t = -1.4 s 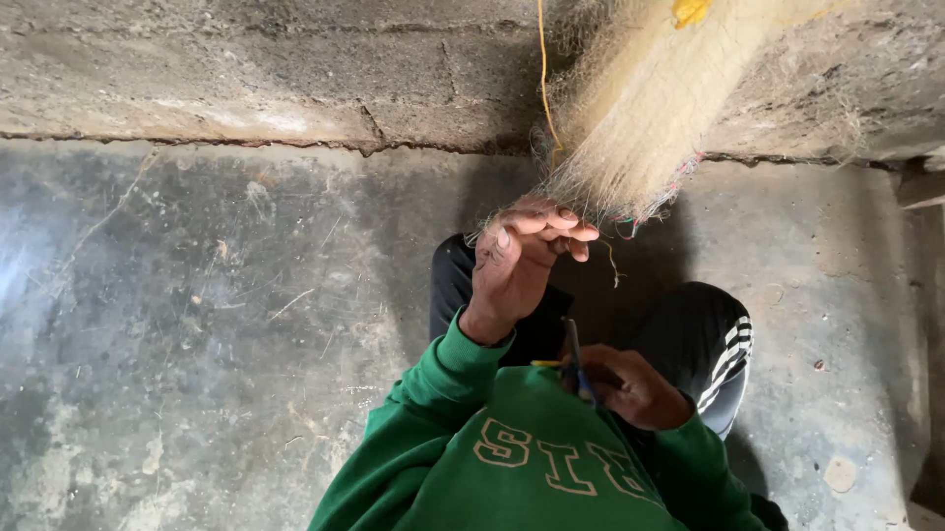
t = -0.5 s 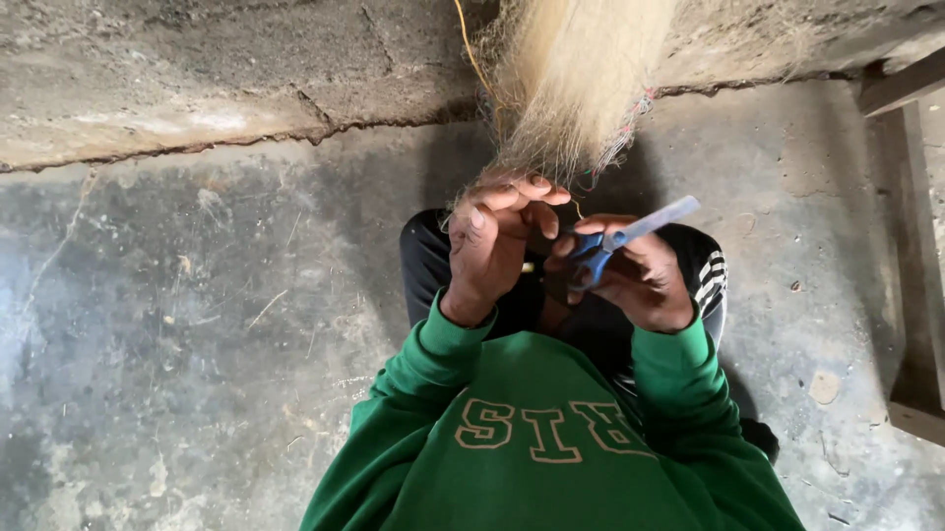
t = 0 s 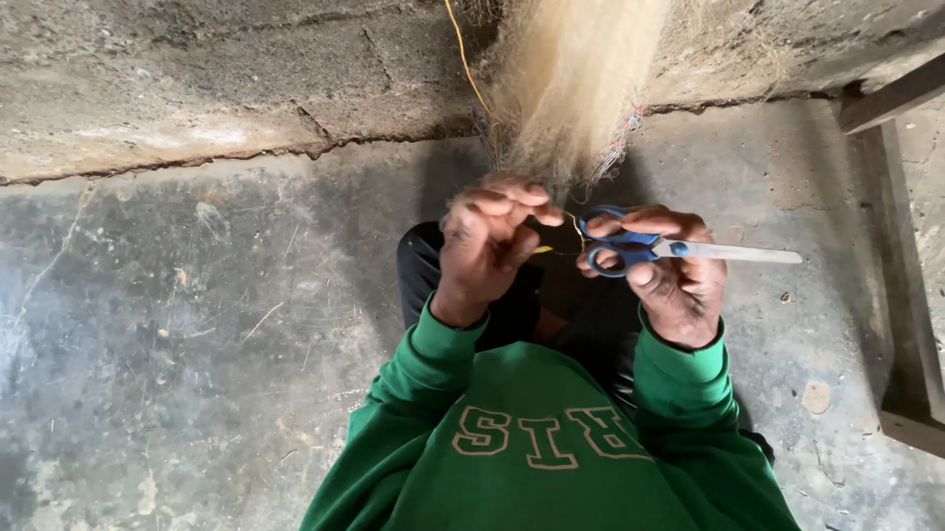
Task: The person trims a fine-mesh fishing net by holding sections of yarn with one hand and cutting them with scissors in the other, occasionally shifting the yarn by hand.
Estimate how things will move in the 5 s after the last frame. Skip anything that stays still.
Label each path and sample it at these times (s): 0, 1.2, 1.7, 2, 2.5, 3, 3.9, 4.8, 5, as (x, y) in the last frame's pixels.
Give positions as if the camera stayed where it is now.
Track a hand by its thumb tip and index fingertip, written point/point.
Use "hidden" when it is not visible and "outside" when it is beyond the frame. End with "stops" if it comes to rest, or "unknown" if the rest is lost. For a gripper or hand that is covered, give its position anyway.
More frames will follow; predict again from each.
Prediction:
blue-handled scissors: (667, 248) (750, 244) (639, 206) (662, 194) (665, 201) (727, 189) (718, 211) (601, 217) (616, 209)
left hand: (469, 214)/(506, 212) (512, 243)/(529, 203) (519, 204)/(565, 182) (490, 201)/(528, 182) (548, 208)/(586, 193) (501, 200)/(534, 185) (516, 200)/(540, 177) (586, 228)/(576, 218) (571, 231)/(558, 223)
right hand: (636, 276)/(629, 218) (724, 255)/(710, 217) (618, 216)/(599, 191) (643, 209)/(624, 186) (653, 213)/(629, 176) (720, 203)/(689, 173) (703, 228)/(694, 190) (595, 232)/(596, 192) (605, 228)/(611, 190)

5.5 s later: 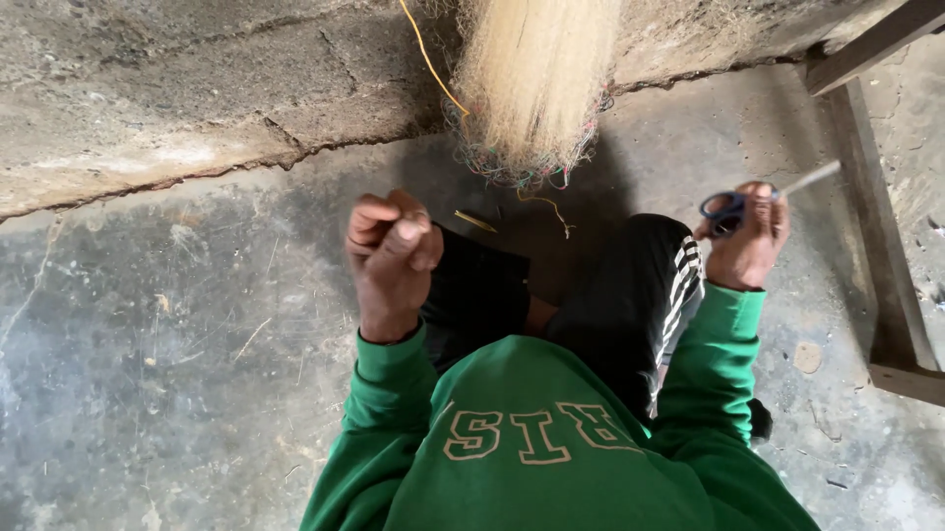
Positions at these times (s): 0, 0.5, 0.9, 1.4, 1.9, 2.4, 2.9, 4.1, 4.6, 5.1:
blue-handled scissors: (760, 199) (669, 186) (605, 188) (568, 220) (578, 250) (600, 256) (587, 272) (551, 344) (703, 367) (663, 267)
cream fine-mesh fishing net: (532, 89) (532, 89) (532, 89) (540, 111) (534, 135) (530, 124) (553, 94) (560, 101) (566, 81) (552, 81)
left hand: (414, 227)/(399, 219) (545, 267)/(537, 244) (518, 129)/(483, 103) (490, 223)/(485, 207) (440, 246)/(437, 236) (385, 222)/(386, 218) (423, 201)/(414, 188) (470, 268)/(518, 245) (507, 156)/(501, 151) (358, 187)/(449, 183)
right hand: (761, 186)/(741, 192) (644, 178)/(633, 182) (573, 178)/(571, 178) (514, 215)/(518, 205) (558, 240)/(541, 251) (619, 241)/(607, 248) (563, 287)/(556, 282) (499, 351)/(495, 343) (644, 392)/(642, 396) (661, 280)/(657, 278)

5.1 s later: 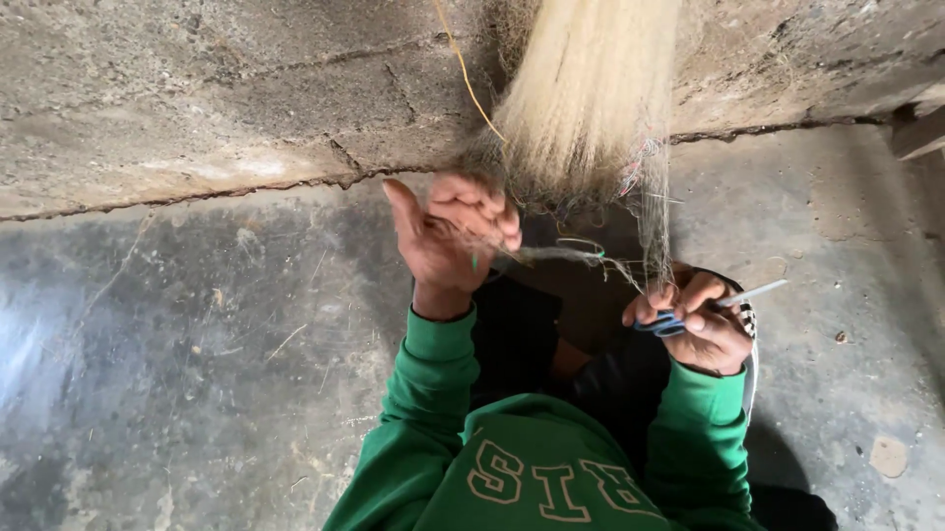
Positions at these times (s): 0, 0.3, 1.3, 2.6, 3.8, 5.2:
blue-handled scissors: (697, 310) (706, 294) (713, 291) (587, 357) (643, 379) (694, 330)
cream fine-mesh fishing net: (588, 106) (590, 107) (577, 137) (553, 179) (557, 218) (563, 179)
left hand: (385, 192)/(470, 194) (406, 206)/(485, 222) (390, 238)/(462, 244) (405, 319)/(531, 313) (385, 266)/(466, 300) (420, 224)/(492, 236)
right hand: (693, 324)/(688, 322) (708, 300)/(699, 294) (724, 294)/(722, 284) (536, 348)/(554, 311) (604, 365)/(609, 386) (652, 301)/(652, 310)

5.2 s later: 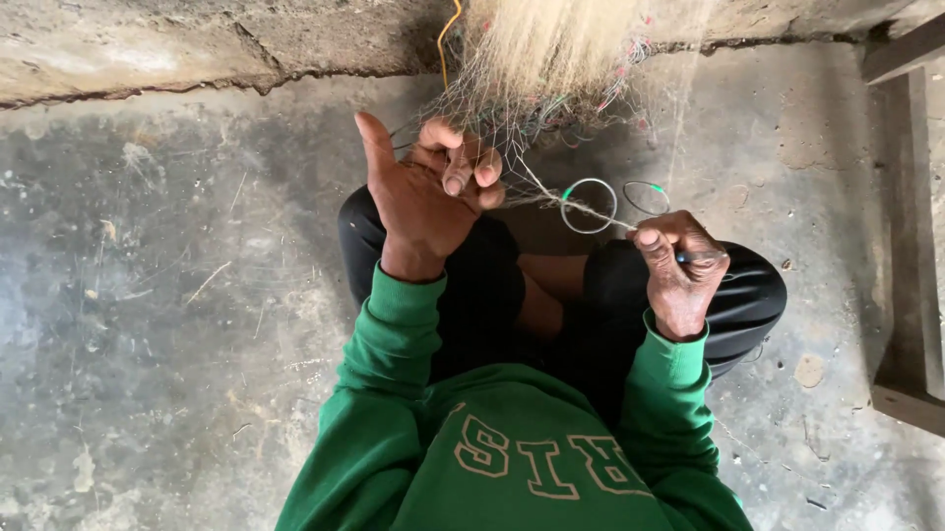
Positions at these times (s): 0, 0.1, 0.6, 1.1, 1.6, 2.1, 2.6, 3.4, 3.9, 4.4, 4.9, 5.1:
blue-handled scissors: (681, 258) (684, 259) (685, 254) (670, 259) (614, 218) (632, 210) (621, 247) (603, 222) (620, 259) (600, 252) (628, 217) (664, 206)
cream fine-mesh fishing net: (546, 66) (554, 64) (553, 70) (549, 83) (582, 69) (573, 81) (591, 86) (526, 124) (523, 117) (536, 112) (542, 97) (546, 90)
left hand: (357, 125)/(455, 142) (365, 139)/(462, 155) (433, 165)/(512, 199) (560, 257)/(551, 230) (512, 253)/(491, 236) (526, 271)/(512, 255) (567, 268)/(553, 256) (516, 291)/(511, 249) (507, 245)/(485, 251) (529, 256)/(505, 277) (517, 253)/(497, 236) (501, 234)/(494, 232)
right hand: (638, 226)/(635, 237) (638, 231)/(637, 240) (638, 227)/(638, 239) (619, 230)/(637, 195) (550, 235)/(557, 236) (576, 218)/(576, 224) (578, 270)/(579, 233) (560, 213)/(557, 202) (554, 254)/(558, 243) (535, 261)/(537, 216) (554, 219)/(561, 218) (595, 195)/(599, 205)

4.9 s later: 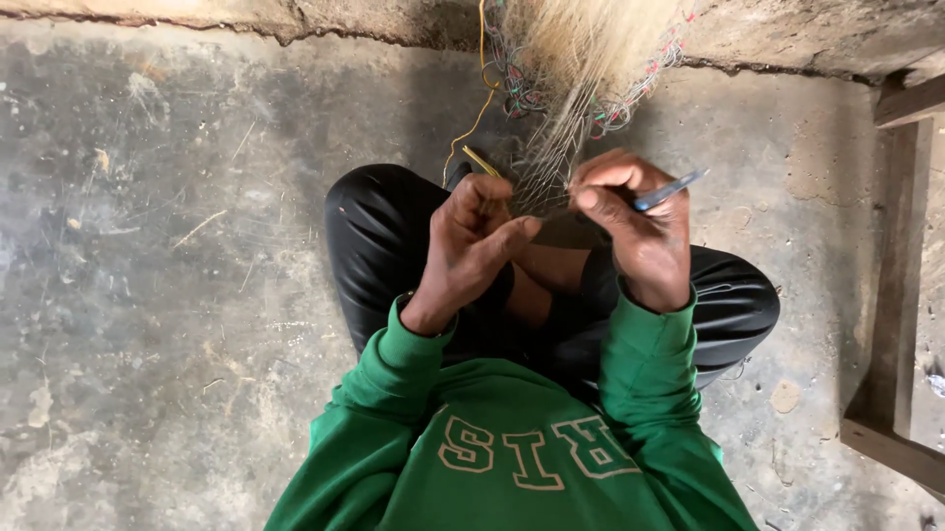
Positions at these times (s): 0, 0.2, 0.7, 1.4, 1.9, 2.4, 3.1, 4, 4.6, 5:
blue-handled scissors: (651, 199) (688, 193) (631, 187) (708, 175) (593, 253) (581, 268) (579, 182) (529, 171) (613, 108) (565, 65)
cream fine-mesh fishing net: (583, 66) (587, 63) (596, 46) (611, 23) outside outside outside outside outside outside
left hand: (532, 225)/(514, 206) (518, 204)/(510, 202) (531, 216)/(530, 219) (512, 210)/(512, 214) (508, 205)/(522, 209) (575, 102)/(587, 143) outside outside outside (412, 12)/(563, 7)
right hand: (577, 192)/(583, 193) (621, 173)/(622, 186) (554, 187)/(562, 185) (644, 149)/(636, 164) (536, 218)/(538, 224) (545, 229)/(532, 235) (534, 148)/(529, 147) (480, 138)/(477, 133) (577, 74)/(599, 50) outside

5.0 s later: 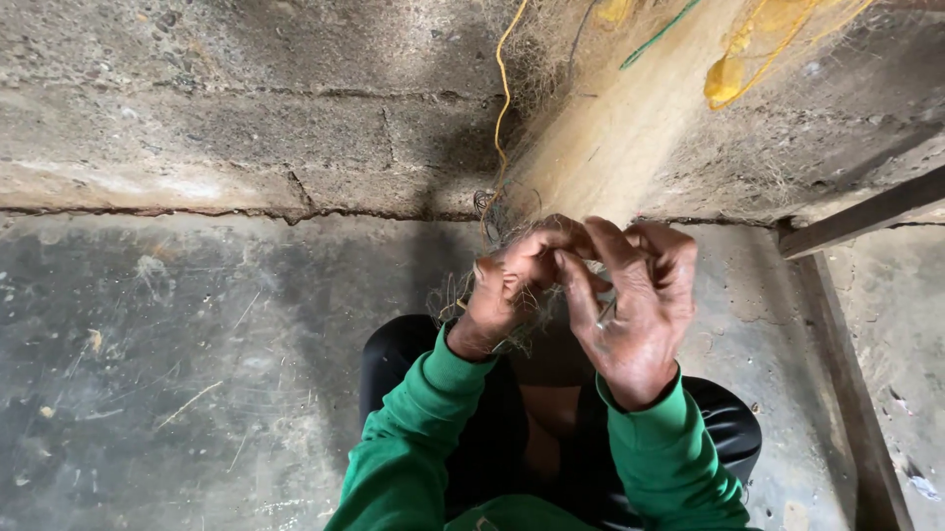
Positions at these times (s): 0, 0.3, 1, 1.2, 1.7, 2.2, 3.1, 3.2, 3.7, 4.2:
blue-handled scissors: (607, 310) (601, 302) (585, 238) (603, 244) (613, 264) (614, 261) (626, 301) (596, 309) (580, 324) (592, 323)
left hand: (477, 266)/(580, 249) (455, 244)/(557, 243) (420, 226)/(514, 258) (408, 236)/(504, 256) (420, 215)/(516, 208) (419, 214)/(508, 203) (418, 243)/(510, 202) (423, 253)/(512, 207) (423, 261)/(521, 206) (441, 283)/(523, 215)
right hand: (567, 252)/(593, 225) (574, 251)/(579, 256) (565, 212)/(532, 208) (575, 209)/(572, 220) (582, 237)/(584, 247) (582, 234)/(582, 243) (583, 263)/(592, 247) (557, 262)/(562, 243) (561, 261)/(561, 263) (576, 247)/(570, 259)

